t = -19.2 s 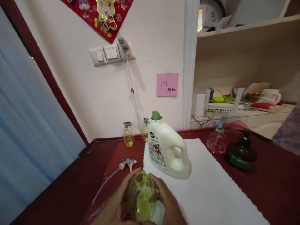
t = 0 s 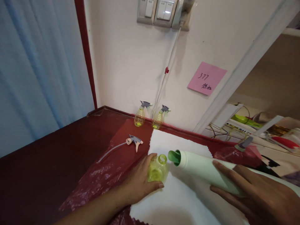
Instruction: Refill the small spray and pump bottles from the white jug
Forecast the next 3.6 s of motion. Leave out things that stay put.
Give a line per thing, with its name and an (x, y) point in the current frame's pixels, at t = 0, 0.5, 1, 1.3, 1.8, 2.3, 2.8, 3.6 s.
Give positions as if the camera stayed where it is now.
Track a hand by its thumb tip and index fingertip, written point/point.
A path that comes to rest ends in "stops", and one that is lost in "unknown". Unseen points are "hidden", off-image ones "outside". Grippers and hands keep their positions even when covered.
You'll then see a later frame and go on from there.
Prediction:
white detergent jug with green spout: (214, 173) (215, 166) (216, 154) (198, 142) (199, 143) (202, 144) stops
round yellow-green spray bottle body: (157, 171) (157, 170) (156, 169) (155, 168) (155, 169) (157, 159) (168, 183) (165, 184)
left hand: (161, 186)/(156, 156) (159, 185)/(156, 156) (157, 179)/(153, 154) (156, 179)/(152, 154) (158, 183)/(152, 152) (164, 166)/(154, 145) (173, 206)/(164, 162) (133, 138)/(131, 138)
right hand: (221, 189)/(215, 165) (225, 181)/(226, 161) (227, 154)/(236, 143) (207, 140)/(215, 133) (212, 141)/(217, 134) (222, 163)/(223, 153) (164, 203)/(170, 163) (159, 204)/(165, 164)

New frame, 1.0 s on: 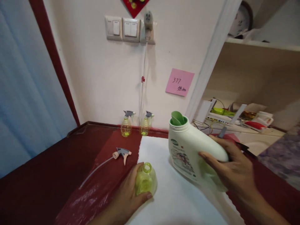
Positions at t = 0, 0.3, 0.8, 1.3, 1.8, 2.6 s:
white detergent jug with green spout: (195, 153) (179, 144) (182, 145) (185, 144) stops
round yellow-green spray bottle body: (146, 181) (145, 179) (145, 180) (143, 171) (157, 193) (155, 194)
left hand: (147, 192)/(142, 164) (147, 192)/(141, 164) (149, 195)/(141, 163) (150, 176)/(140, 155) (163, 217)/(152, 171) (121, 152)/(119, 152)
right hand: (202, 151)/(209, 139) (186, 141)/(193, 132) (191, 140)/(196, 133) (198, 161)/(198, 151) (155, 217)/(158, 171) (151, 219)/(154, 173)

